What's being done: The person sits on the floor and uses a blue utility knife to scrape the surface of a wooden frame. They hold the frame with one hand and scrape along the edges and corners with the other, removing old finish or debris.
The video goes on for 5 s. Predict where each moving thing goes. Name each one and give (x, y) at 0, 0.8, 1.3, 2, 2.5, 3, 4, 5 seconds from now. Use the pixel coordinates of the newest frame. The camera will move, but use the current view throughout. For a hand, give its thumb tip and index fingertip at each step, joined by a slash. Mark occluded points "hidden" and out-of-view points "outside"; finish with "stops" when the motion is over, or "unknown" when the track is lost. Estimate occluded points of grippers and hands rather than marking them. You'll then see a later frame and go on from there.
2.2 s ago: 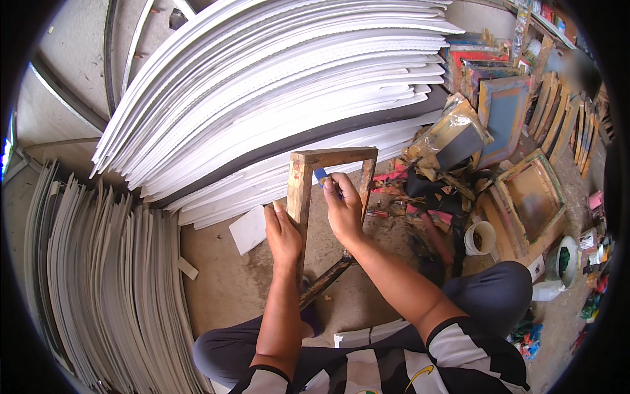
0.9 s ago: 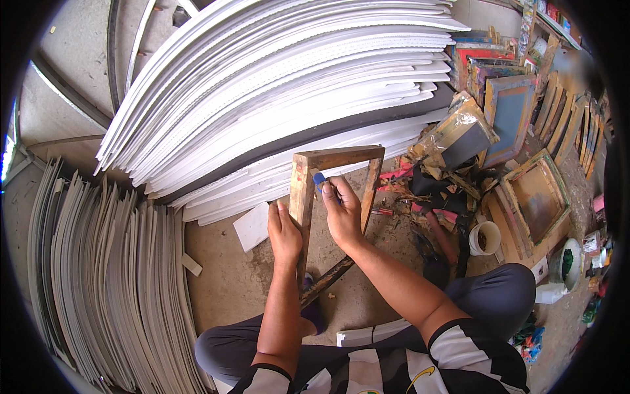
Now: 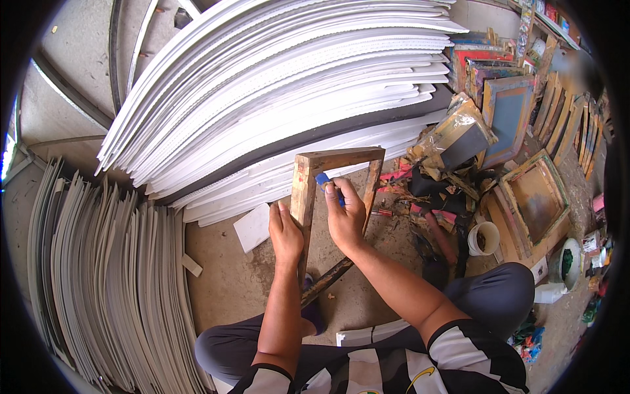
blue utility knife: (326, 183) (333, 180) (333, 179) (340, 171) (341, 174) (323, 179) (329, 181) (313, 176)
left hand: (282, 203)/(281, 202) (286, 204)/(291, 211) (285, 203)/(290, 211) (285, 203)/(284, 204) (293, 201)/(300, 209) stops
right hand: (329, 186)/(327, 186) (336, 184)/(334, 183) (336, 183)/(337, 180) (343, 173)/(342, 170) (338, 172)/(342, 163) (334, 174)/(336, 167) (337, 182)/(336, 163) (328, 173)/(336, 169)

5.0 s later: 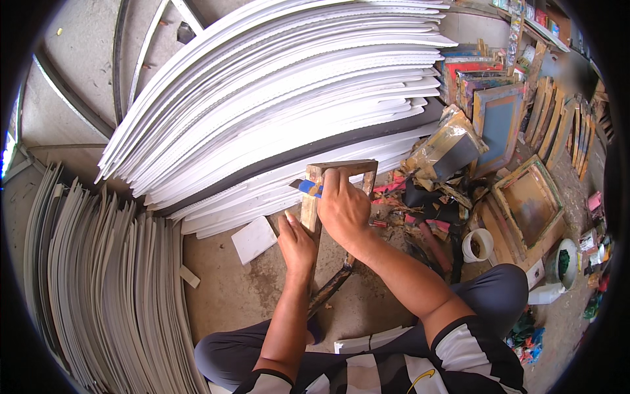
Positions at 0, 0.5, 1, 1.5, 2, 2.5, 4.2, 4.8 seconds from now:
empty wooden frame: (337, 222) (336, 222) (335, 223) (328, 224) (333, 223) (334, 223) (333, 206) (331, 219)
blue utility knife: (310, 188) (310, 196) (362, 181) (325, 218) (319, 214) (401, 166) (397, 183) (360, 200)
left hand: (290, 213)/(296, 223) (290, 212)/(296, 223) (289, 213)/(295, 223) (274, 221)/(296, 211) (291, 221)/(294, 208) (316, 221)/(306, 219) (256, 221)/(269, 214) (300, 217)/(264, 208)
right hand: (324, 185)/(331, 181) (316, 195)/(324, 186) (342, 177)/(346, 183) (312, 211)/(314, 200) (295, 220)/(296, 218) (385, 163)/(390, 165) (373, 187)/(388, 190) (343, 217)/(356, 197)

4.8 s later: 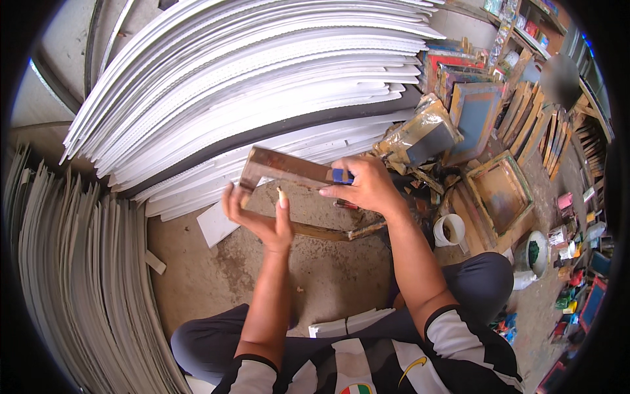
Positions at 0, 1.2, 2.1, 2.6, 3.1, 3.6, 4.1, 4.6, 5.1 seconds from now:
empty wooden frame: (310, 195) (303, 224) (311, 218) (313, 218) (313, 218) (314, 217) (314, 217) (300, 223) (302, 223)
blue utility knife: (342, 176) (344, 193) (337, 183) (346, 184) (342, 175) (334, 173) (333, 165) (385, 167) (334, 188)
left hand: (279, 192)/(240, 182) (257, 171)/(243, 197) (273, 164)/(251, 192) (277, 159)/(254, 183) (283, 159)/(259, 180) (285, 158)/(258, 177) (287, 157)/(264, 175) (250, 167)/(235, 185) (244, 174)/(234, 198)
right hand: (324, 193)/(337, 174) (331, 188)/(337, 186) (330, 186)/(337, 183) (336, 177)/(342, 182) (335, 172)/(339, 177) (332, 178)/(338, 172) (333, 175)/(339, 171) (379, 168)/(379, 174) (326, 182)/(332, 178)

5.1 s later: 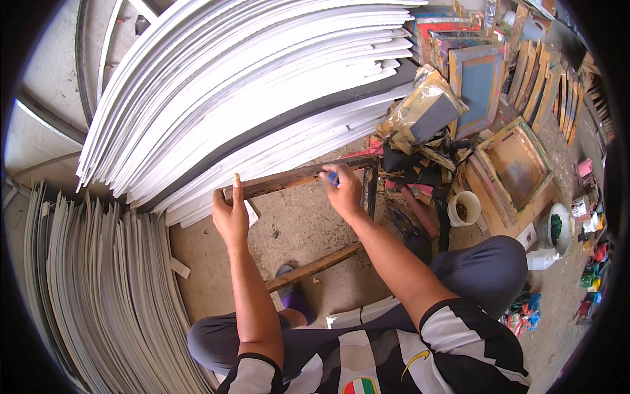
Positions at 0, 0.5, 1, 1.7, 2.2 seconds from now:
blue utility knife: (333, 178) (326, 180) (394, 154) (292, 217) (285, 213)
left hand: (237, 178)/(233, 201) (241, 179)/(236, 200) (229, 187)/(230, 200) (240, 180)/(241, 171) (240, 178)/(247, 175)
right hand: (324, 173)/(330, 168) (328, 182)/(327, 172) (380, 148)/(384, 156) (274, 213)/(276, 209) (269, 210)/(274, 217)

